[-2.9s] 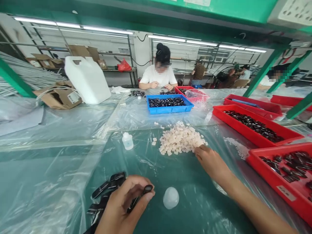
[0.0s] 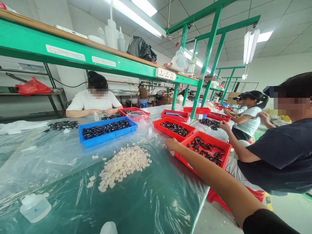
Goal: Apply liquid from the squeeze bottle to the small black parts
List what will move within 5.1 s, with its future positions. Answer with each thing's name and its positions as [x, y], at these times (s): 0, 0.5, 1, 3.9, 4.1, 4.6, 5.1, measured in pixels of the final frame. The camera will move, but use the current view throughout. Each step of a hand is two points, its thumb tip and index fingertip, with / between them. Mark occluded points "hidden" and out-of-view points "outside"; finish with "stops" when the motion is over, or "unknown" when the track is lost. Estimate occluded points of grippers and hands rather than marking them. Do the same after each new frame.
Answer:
translucent squeeze bottle: [109, 229] [109, 229] [109, 229] [109, 229] [109, 229] outside outside

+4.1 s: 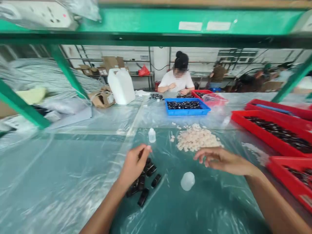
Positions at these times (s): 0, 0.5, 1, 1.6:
translucent squeeze bottle: [188, 181] [186, 178] [186, 173] [188, 168]
small black plastic part: hidden hidden [161, 165] [168, 166]
left hand: [151, 149]/[151, 156] [153, 171]/[155, 168] [160, 161]/[164, 166] [170, 167]/[174, 166]
right hand: [205, 166]/[195, 160] [189, 188]/[181, 177] [188, 180]/[184, 171] [189, 174]/[185, 163]

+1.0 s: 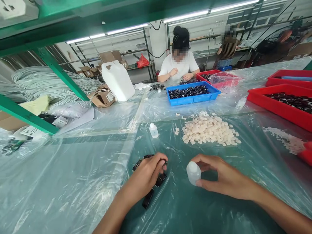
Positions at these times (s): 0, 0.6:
translucent squeeze bottle: [194, 173] [195, 167]
small black plastic part: [163, 163] [170, 165]
left hand: [162, 160]/[168, 165] [173, 166]/[178, 166]
right hand: [195, 181]/[191, 170] [197, 173]/[191, 162]

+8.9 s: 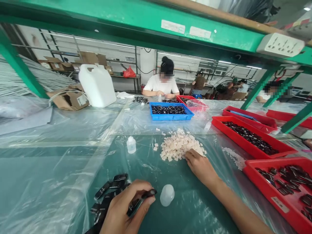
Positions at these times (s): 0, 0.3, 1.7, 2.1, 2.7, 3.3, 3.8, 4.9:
small black plastic part: [148, 194] [145, 192] hidden hidden [145, 213] [146, 223] [148, 232] [130, 204]
small whitish plastic insert: hidden hidden hidden hidden [156, 211] [157, 222] outside [138, 200]
right hand: [186, 161]/[186, 160] [187, 161]/[186, 158] [159, 233]/[147, 228] [219, 140]/[219, 140] [206, 151]/[210, 155] [157, 230]/[161, 228] outside outside

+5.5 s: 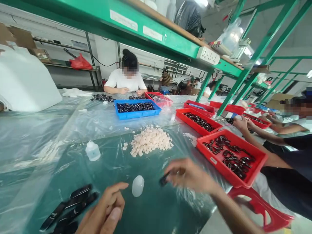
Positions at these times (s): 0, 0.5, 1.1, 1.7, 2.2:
translucent squeeze bottle: [138, 186] [138, 186] [132, 194] [140, 181] [148, 184]
small black plastic part: hidden hidden [112, 197] [115, 193] [117, 194]
right hand: [163, 181]/[163, 178] [180, 135]/[180, 135] [132, 203]/[127, 190] [144, 186]/[134, 175] [148, 196]/[141, 176]

